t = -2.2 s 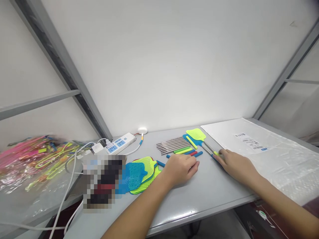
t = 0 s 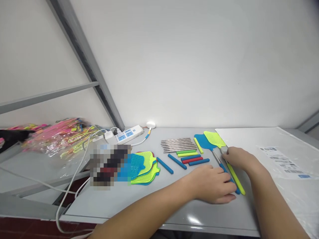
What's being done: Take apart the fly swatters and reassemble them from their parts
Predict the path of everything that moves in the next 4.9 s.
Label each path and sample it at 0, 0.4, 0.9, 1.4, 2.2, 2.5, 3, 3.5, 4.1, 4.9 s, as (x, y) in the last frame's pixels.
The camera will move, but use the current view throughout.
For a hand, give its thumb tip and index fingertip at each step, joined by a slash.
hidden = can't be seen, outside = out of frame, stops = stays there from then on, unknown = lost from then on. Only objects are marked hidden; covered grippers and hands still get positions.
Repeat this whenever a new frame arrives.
lime green fly swatter: (223, 153) (223, 152) (220, 150) (223, 151) (224, 151) (225, 150) (225, 148) (224, 149) (215, 143) (215, 143)
blue fly swatter: (217, 158) (217, 156) (215, 154) (212, 152) (214, 152) (215, 152) (216, 150) (213, 150) (209, 150) (209, 150)
lime green handle grip: (198, 145) (198, 145) (198, 145) (198, 145) (198, 145) (198, 145) (198, 145) (198, 145) (199, 145) (197, 138)
white plastic mailer bag: (277, 164) (277, 164) (277, 164) (277, 164) (277, 164) outside outside (250, 151) stops
left hand: (236, 199)/(226, 189) (241, 193)/(231, 180) (240, 190)/(236, 178) (237, 188)/(233, 175) (240, 191)/(239, 175) (238, 187)/(243, 178) (237, 184)/(243, 175) (236, 183)/(235, 175) (235, 186)/(232, 182) (196, 183)/(190, 183)
right hand: (224, 154)/(227, 158) (225, 153)/(226, 156) (219, 151)/(223, 153) (221, 153)/(225, 153) (238, 150)/(240, 149) (248, 157)/(257, 152) (250, 152)/(259, 148) (227, 151)/(224, 149) (199, 143)/(204, 147) (198, 141)/(199, 139)

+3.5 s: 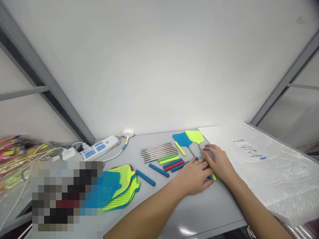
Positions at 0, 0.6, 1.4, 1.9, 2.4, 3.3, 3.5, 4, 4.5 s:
lime green fly swatter: (201, 151) (192, 145) stops
lime green handle grip: (180, 149) (180, 149) (177, 143) (177, 143) (173, 148) (153, 144) (153, 143) (167, 126) (187, 144)
blue handle grip: (146, 178) (146, 178) (146, 178) (139, 175) (143, 179) (145, 181) (152, 178) (166, 185) (181, 194)
telescopic metal rod: hidden hidden hidden hidden hidden hidden hidden (166, 132) (192, 162)
left hand: (214, 182)/(213, 174) (214, 185)/(211, 182) (179, 193)/(173, 193) (167, 183)/(159, 182) (175, 191)/(169, 180) (163, 192)/(165, 188) (167, 193)/(170, 188) (166, 190)/(168, 188) (180, 199)/(175, 196)
right hand: (205, 152)/(202, 150) (180, 147)/(185, 150) (178, 147)/(179, 144) (174, 144)/(183, 149) (170, 149)/(176, 152) (152, 148)/(156, 149) (153, 148)/(157, 148) (165, 133)/(166, 133) (187, 147)/(193, 150)

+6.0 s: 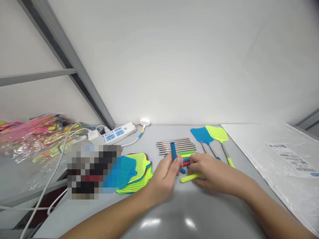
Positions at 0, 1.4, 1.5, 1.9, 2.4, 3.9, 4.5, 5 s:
lime green handle grip: (191, 177) (199, 175) stops
blue handle grip: (174, 153) (187, 167) (187, 168) (187, 173) (187, 175) (171, 236) hidden hidden
telescopic metal rod: hidden (224, 141) (227, 139) (226, 142) (225, 143) (174, 190) (181, 183) (178, 187)
left hand: (181, 158)/(183, 168) (194, 171)/(197, 172) (194, 171)/(197, 174) (196, 174)/(200, 177) (196, 176)/(199, 179) (174, 196)/(195, 191) (184, 191)/(189, 208) (180, 197)/(191, 211)
right hand: (197, 179)/(192, 180) (231, 133)/(227, 135) (234, 132)/(230, 134) (230, 136)/(228, 137) (228, 137)/(225, 139) (170, 194)/(171, 198) (177, 196)/(177, 205) (176, 198)/(171, 206)

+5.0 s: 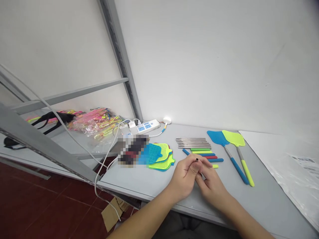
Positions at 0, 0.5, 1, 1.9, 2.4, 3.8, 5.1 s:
blue handle grip: hidden (195, 177) (201, 180) hidden hidden hidden outside
telescopic metal rod: (197, 161) (202, 166) (189, 164) (216, 151) (194, 185) (215, 236) (213, 194)
blue mesh swatter head: (150, 154) (145, 153) (154, 154) (202, 165) (149, 162) (159, 174) (178, 164)
left hand: (200, 161)/(206, 175) (160, 164)/(169, 153) (145, 166)/(153, 161) (184, 173)/(182, 159) (149, 176)/(156, 168) (189, 222)/(196, 212) (204, 188)/(205, 184)
right hand: (194, 171)/(190, 176) (195, 173)/(192, 171) (193, 176)/(190, 169) (205, 161)/(203, 159) (202, 200)/(197, 202) outside (219, 200)/(214, 192)

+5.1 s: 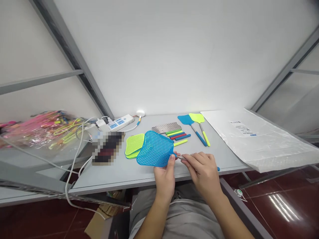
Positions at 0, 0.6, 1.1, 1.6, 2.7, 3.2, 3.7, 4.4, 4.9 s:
blue handle grip: (218, 169) (224, 175) (229, 172) (235, 170) (257, 168) (267, 162) hidden hidden (314, 156)
telescopic metal rod: (181, 158) (187, 162) (169, 156) (171, 156) (167, 154) (161, 137) (158, 130) (158, 127) (192, 135)
blue mesh swatter head: (155, 149) (158, 150) (113, 146) (110, 146) (48, 144) (56, 106) (48, 93) (44, 84) (104, 115)
left hand: (174, 156)/(175, 154) (177, 158)/(179, 156) (138, 150)/(138, 147) (172, 155)/(181, 154) (138, 147)/(146, 150) (112, 121)/(121, 123) (89, 112)/(103, 111) (171, 126)/(180, 130) (187, 130)/(193, 134)
right hand: (186, 161)/(182, 157) (189, 164)/(187, 161) (198, 162)/(197, 160) (199, 165)/(195, 160) (214, 163)/(212, 162) (227, 154)/(226, 153) (240, 154)/(238, 151) (236, 155)/(235, 153) (257, 155)/(243, 147)

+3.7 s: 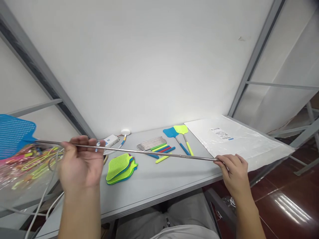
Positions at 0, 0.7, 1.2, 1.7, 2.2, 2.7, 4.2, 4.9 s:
blue handle grip: hidden hidden (261, 157) (255, 164) (265, 165) (280, 168) (282, 165) (282, 174)
telescopic metal rod: (135, 151) (136, 147) (170, 151) (174, 164) (178, 166) (187, 166) (218, 171) (221, 178)
blue mesh swatter head: (12, 136) (11, 127) (77, 145) (69, 166) (63, 171) (76, 169) (130, 181) (139, 186)
left hand: (62, 143)/(76, 140) (145, 146)/(155, 148) (163, 147)/(171, 150) (149, 160)/(157, 162) (148, 163)/(154, 165) (125, 162)/(134, 159) (147, 175)/(154, 169) (155, 180)/(162, 174)
right hand: (216, 162)/(215, 159) (214, 163)/(213, 162) (227, 162)/(217, 155) (227, 160)/(219, 162) (238, 161)/(231, 161) (258, 165)/(251, 162) (200, 168)/(193, 173) (189, 176)/(181, 181)

